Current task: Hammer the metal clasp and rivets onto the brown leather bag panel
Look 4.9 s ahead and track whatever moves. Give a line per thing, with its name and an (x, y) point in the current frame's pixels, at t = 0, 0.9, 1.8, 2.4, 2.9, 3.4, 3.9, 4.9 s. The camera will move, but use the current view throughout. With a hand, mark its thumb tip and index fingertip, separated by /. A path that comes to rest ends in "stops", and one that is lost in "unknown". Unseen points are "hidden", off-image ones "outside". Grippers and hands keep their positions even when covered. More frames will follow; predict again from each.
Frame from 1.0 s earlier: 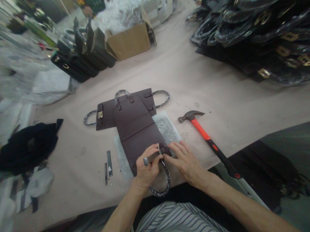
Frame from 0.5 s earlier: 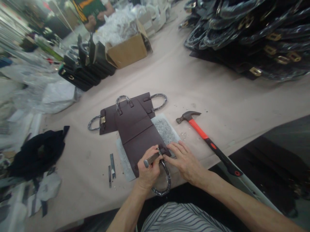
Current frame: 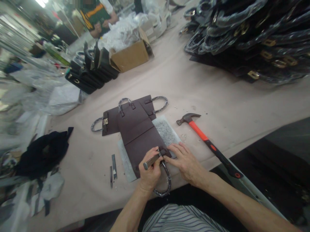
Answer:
claw hammer with orange and black handle: (206, 140) (206, 140) (206, 140) (206, 140) (206, 140) (197, 139) (195, 163) (176, 202)
metal punch with wide pronged head: (152, 161) (156, 159) (150, 165) (150, 165) (152, 160) (154, 158) (155, 156) (157, 155)
right hand: (178, 163)/(163, 157) (177, 163)/(162, 157) (159, 145)/(161, 142) (159, 145)/(159, 141) (159, 146)/(159, 141) (195, 131)/(197, 128) (191, 143)/(198, 146) (198, 184)/(213, 186)

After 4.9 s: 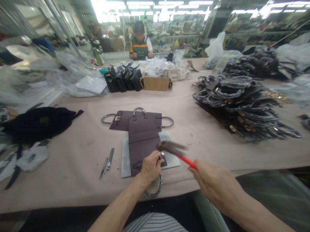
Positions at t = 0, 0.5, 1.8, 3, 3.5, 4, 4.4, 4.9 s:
claw hammer with orange and black handle: (190, 163) (191, 155) (188, 156) stops
metal punch with wide pronged head: (162, 156) (161, 156) (91, 154) stops
left hand: (160, 159)/(162, 162) (160, 159)/(163, 161) (93, 159)/(91, 163) (137, 168)/(140, 169) (132, 171)/(140, 171) (105, 167)/(110, 163) (102, 163)/(102, 164) (110, 163)/(109, 163)
right hand: (197, 166)/(203, 175) (189, 155)/(191, 161) (163, 162)/(160, 154) (160, 162)/(158, 164) (163, 164)/(157, 166) (155, 164)/(153, 159) stops

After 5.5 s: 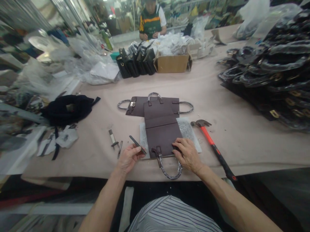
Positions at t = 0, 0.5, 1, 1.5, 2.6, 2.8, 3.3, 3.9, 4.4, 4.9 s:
flat steel chisel: (137, 144) (150, 144) (156, 145) (159, 147) (160, 148) (160, 148) (163, 146) (163, 147) (161, 146) (164, 146)
left hand: (142, 148)/(140, 147) (154, 148)/(151, 143) (159, 148)/(158, 144) (162, 149)/(162, 146) (163, 150)/(164, 146) (163, 150)/(164, 146) (164, 148)/(167, 145) stops
right hand: (174, 149)/(172, 145) (174, 150)/(172, 145) (174, 149)/(172, 145) (174, 150)/(172, 145) (174, 150)/(172, 145) (174, 150)/(172, 145) (174, 150)/(172, 145) (174, 150)/(172, 146) (191, 146)/(190, 141) (211, 147)/(213, 147)

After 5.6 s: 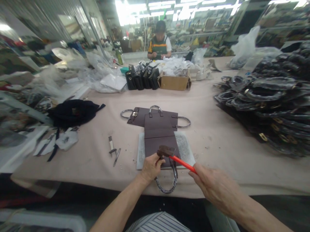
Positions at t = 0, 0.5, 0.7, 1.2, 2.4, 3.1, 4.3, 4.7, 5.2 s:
claw hammer with orange and black handle: (190, 168) (217, 163) (200, 166) (205, 156) (206, 161) stops
flat steel chisel: (160, 157) (161, 156) (162, 157) (161, 158) (156, 161) (153, 158) (160, 159) (160, 157) (164, 155)
right hand: (192, 171)/(199, 179) (200, 171)/(204, 179) (198, 171)/(207, 179) (198, 156)/(197, 154) (172, 164)/(164, 161) (170, 162)/(167, 162) (170, 162)/(168, 162) (190, 159)/(188, 155) (201, 162)/(204, 164)

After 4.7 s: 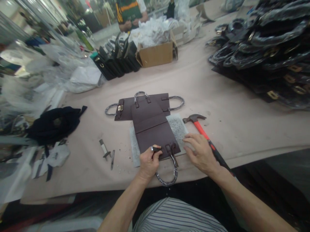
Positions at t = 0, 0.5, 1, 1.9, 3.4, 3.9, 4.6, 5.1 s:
claw hammer with orange and black handle: (208, 140) (207, 143) (191, 158) (210, 139) (210, 142) stops
flat steel chisel: (155, 150) (158, 147) (160, 149) (161, 147) (126, 150) stops
thin metal rod punch: (112, 160) (112, 160) (112, 160) (112, 160) (112, 160) (112, 156) (139, 149) (150, 149)
left hand: (159, 150)/(160, 148) (160, 150)/(162, 148) (160, 150)/(162, 149) (161, 150)/(162, 149) (104, 153)/(106, 154) (115, 157)/(114, 161) (143, 147)/(142, 146) (152, 147)/(155, 148)
right hand: (187, 145)/(184, 141) (201, 145)/(204, 147) (195, 166)/(206, 172) (208, 143)/(215, 151) (167, 151)/(166, 143) (167, 152)/(165, 143) stops

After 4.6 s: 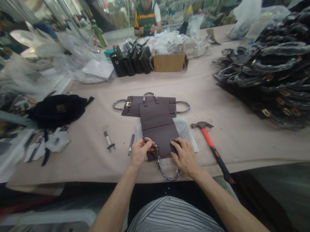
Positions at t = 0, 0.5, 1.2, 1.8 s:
claw hammer with orange and black handle: (212, 146) (212, 146) (212, 146) (212, 153)
thin metal rod punch: (149, 142) (159, 144) (166, 145) (165, 147)
left hand: (153, 141)/(151, 141) (160, 143)/(162, 145) (164, 147)/(168, 147) (165, 147)/(168, 147)
right hand: (172, 152)/(171, 143) (173, 153)/(171, 143) (177, 150)/(176, 142) (205, 148)/(208, 151)

